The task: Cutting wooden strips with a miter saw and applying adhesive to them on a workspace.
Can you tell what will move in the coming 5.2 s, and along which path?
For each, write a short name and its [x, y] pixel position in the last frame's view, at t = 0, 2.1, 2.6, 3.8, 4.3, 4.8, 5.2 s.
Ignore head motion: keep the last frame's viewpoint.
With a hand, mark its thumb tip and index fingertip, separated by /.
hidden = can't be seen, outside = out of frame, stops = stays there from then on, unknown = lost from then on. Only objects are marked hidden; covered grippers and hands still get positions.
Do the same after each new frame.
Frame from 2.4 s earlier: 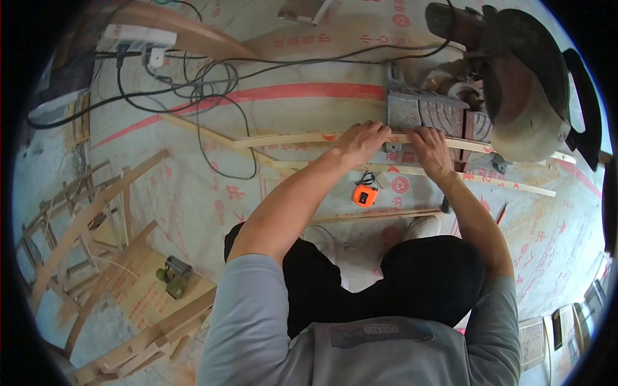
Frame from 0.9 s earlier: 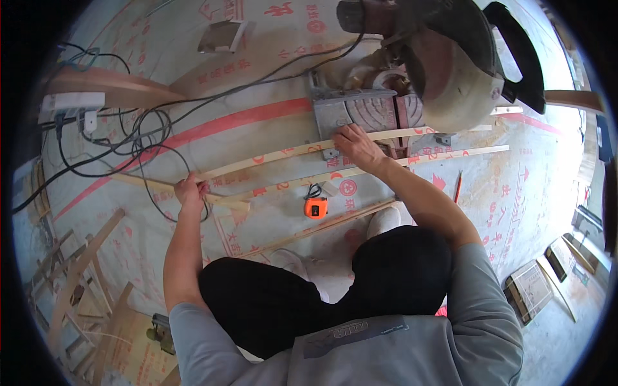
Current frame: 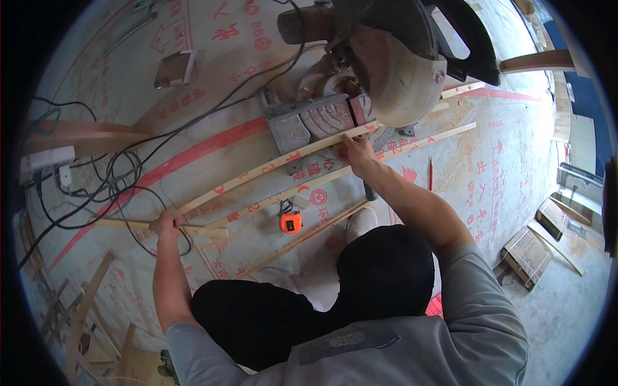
bundle of wooden strips: [290, 157] [265, 136] [263, 135] [258, 131] [252, 138] stops
miter saw: [377, 72] [377, 72] [377, 72] [376, 74] [373, 89] stops
left hand: [169, 206]/[170, 209] [141, 191]/[141, 193] [170, 170]/[160, 173] [272, 134]/[265, 123] stops
right hand: [342, 132]/[338, 138] [320, 111]/[317, 114] [317, 116]/[317, 117] [440, 7]/[441, 22] [477, 94]/[453, 86] [475, 106]/[452, 94] [473, 110]/[451, 100]

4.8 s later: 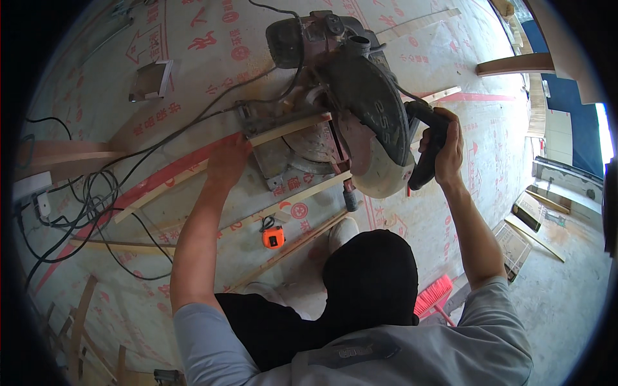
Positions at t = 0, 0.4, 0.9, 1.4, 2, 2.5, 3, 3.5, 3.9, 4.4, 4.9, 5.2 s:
bundle of wooden strips: [228, 153] [228, 153] [229, 153] [229, 152] [278, 255] [298, 243] [295, 248] [317, 289] [326, 372] [389, 364] [526, 212] [535, 150]
long thin wooden strip: [311, 191] [311, 191] [311, 191] [311, 191] [311, 191] [342, 169] [339, 172] [447, 239] [490, 333] [545, 306] [547, 283] [566, 256]
short wooden offcut: hidden hidden hidden [402, 100] [402, 100] [402, 100] [422, 104] [450, 224] [500, 259] [535, 289] [540, 267] [558, 242]
miter saw: [355, 106] [355, 108] [353, 109] [350, 113] [345, 96] stops
left hand: [250, 148]/[240, 138] [249, 149]/[240, 138] [250, 148]/[242, 135] [250, 146]/[242, 139] [300, 256]/[293, 250] [314, 236]/[312, 231] [309, 236]/[306, 231] [317, 286]/[321, 280] [314, 377]/[313, 375] outside [519, 257]/[519, 249] [536, 179]/[533, 170]
right hand: [457, 120]/[433, 108] [455, 125]/[433, 113] [453, 130]/[432, 117] [441, 142]/[425, 128] [435, 45]/[429, 44] [394, 148]/[393, 140] [402, 118]/[396, 110] [485, 226]/[479, 221] [485, 355]/[490, 348] [519, 315]/[518, 310] [528, 285]/[523, 285] [549, 255]/[547, 255]

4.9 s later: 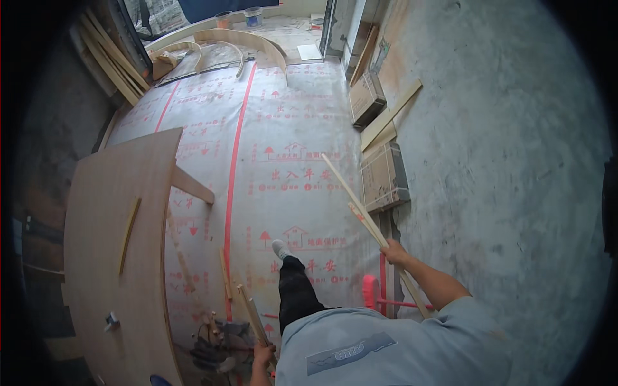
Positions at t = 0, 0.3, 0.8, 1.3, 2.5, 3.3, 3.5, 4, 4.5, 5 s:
bundle of wooden strips: [257, 328] [235, 263] [238, 173] [250, 115] [286, 85] [296, 144] [294, 158] [252, 128] [246, 193] [318, 284]
long thin wooden strip: [379, 236] [373, 168] [367, 96] [363, 50] [372, 25] [372, 25] [372, 25] hidden hidden hidden
short wooden offcut: [367, 222] [359, 159] [355, 90] [356, 53] [354, 63] [273, 23] outside hidden hidden hidden
left hand: [274, 347]/[271, 345] [250, 283]/[246, 278] [239, 187]/[238, 185] [258, 126]/[255, 125] [304, 88]/[300, 89] [317, 140]/[314, 143] [311, 151]/[308, 154] [282, 125]/[281, 131] [314, 161]/[313, 169] [349, 245]/[349, 245]
right hand: [379, 247]/[381, 245] [370, 181]/[371, 182] [360, 104]/[361, 107] [361, 59]/[361, 60] [360, 69]/[360, 69] [269, 26]/[267, 28] [239, 4]/[235, 7] [266, 114]/[262, 124] [228, 197]/[235, 200] [257, 282]/[258, 276]

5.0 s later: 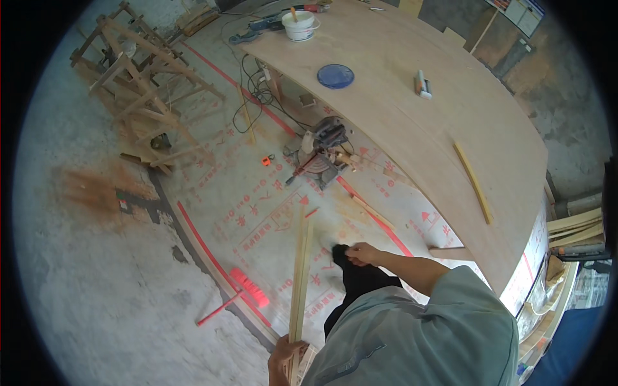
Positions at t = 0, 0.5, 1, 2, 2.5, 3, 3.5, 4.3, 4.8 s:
bundle of wooden strips: [299, 294] [237, 285] [201, 237] [199, 221] [206, 220] [208, 219] [222, 113] [210, 30] [215, 11]
orange tape measure: [267, 161] [267, 161] [267, 161] [261, 180] [313, 232] [289, 220] [220, 151] [249, 101] [237, 72]
red pencil: [311, 213] [311, 213] [311, 213] [311, 213] [311, 213] [292, 215] [221, 153] [203, 56] [216, 25]
left hand: [302, 343]/[302, 342] [247, 318]/[246, 322] [200, 258]/[197, 260] [190, 239]/[187, 240] [196, 240]/[193, 240] [202, 242]/[199, 243] [202, 161]/[205, 162] [199, 62]/[200, 64] [211, 28]/[211, 28]
right hand: [346, 252]/[349, 256] [321, 232]/[327, 233] [254, 183]/[260, 184] [266, 183]/[266, 186] [318, 228]/[320, 233] [292, 223]/[293, 226] [224, 155]/[226, 158] [251, 101]/[250, 107] [238, 74]/[242, 79]

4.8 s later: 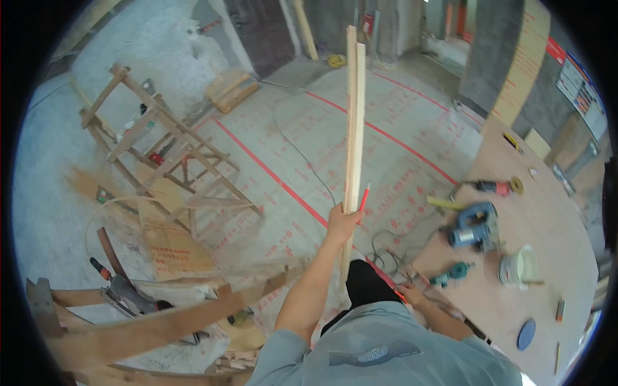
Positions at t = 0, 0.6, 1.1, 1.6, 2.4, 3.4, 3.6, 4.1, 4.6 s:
bundle of wooden strips: [353, 159] [298, 96] [289, 120] [301, 114] [373, 90] [478, 97] [489, 103] [511, 124] [526, 141]
orange tape measure: [402, 295] hidden hidden hidden [376, 213] [363, 190] [360, 186] stops
red pencil: [364, 201] [315, 127] [296, 139] [302, 128] [353, 105] [450, 95] [459, 99] [482, 111] [501, 125]
yellow-handled pliers: [513, 143] [513, 143] [513, 143] [513, 143] [513, 143] [507, 142] [506, 146] [528, 218] [528, 218]
silver marker pen: [532, 173] [532, 173] [532, 173] [532, 173] [532, 173] [532, 173] [532, 173] [532, 173] [519, 162]
left hand: [359, 213]/[356, 211] [317, 134]/[313, 135] [296, 149]/[293, 150] [301, 134]/[299, 138] [345, 107]/[344, 105] [442, 90]/[442, 90] [455, 94]/[455, 93] [479, 105]/[479, 105] [497, 117]/[498, 119]
right hand: [396, 290]/[397, 291] [385, 233]/[383, 232] [372, 192]/[372, 195] [383, 167]/[385, 172] [385, 183]/[387, 191] [495, 145]/[503, 158] [493, 153]/[503, 164] [524, 207]/[528, 212] [512, 171]/[510, 172]

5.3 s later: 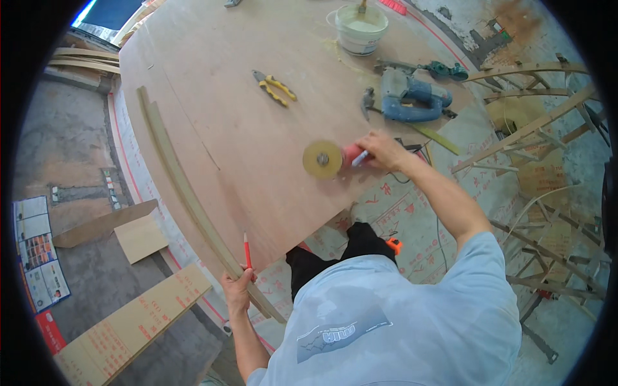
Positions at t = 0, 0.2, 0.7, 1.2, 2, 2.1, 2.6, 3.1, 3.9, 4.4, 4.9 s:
bundle of wooden strips: [193, 212] [219, 193] [256, 156] [256, 168] [255, 202] [256, 203] [263, 184] [250, 198] [251, 208] [261, 210] [262, 202]
red pencil: [247, 253] [270, 243] [295, 203] [365, 135] [366, 141] stops
yellow-handled pliers: [274, 87] [274, 87] [274, 87] [274, 87] [276, 80] [301, 79] [428, 57] [396, 44] stops
silver marker pen: [360, 158] [368, 165] [308, 194] [367, 141] [358, 125] stops
left hand: [249, 269]/[245, 267] [271, 261]/[266, 260] [292, 223]/[290, 216] [269, 245]/[268, 239] [268, 271]/[264, 272] [268, 271]/[264, 271] [276, 248]/[273, 248] [276, 258]/[274, 260] [283, 268]/[281, 270] [294, 262]/[292, 264] [295, 261]/[292, 266]
right hand: [368, 160]/[359, 146] [376, 167]/[364, 153] [301, 209]/[299, 205] [377, 137]/[375, 134] [292, 97]/[302, 79] [319, 93]/[324, 76] [423, 69]/[439, 68] [416, 60]/[418, 48] [429, 122]/[422, 120] [431, 116]/[425, 115] [453, 117]/[449, 116]

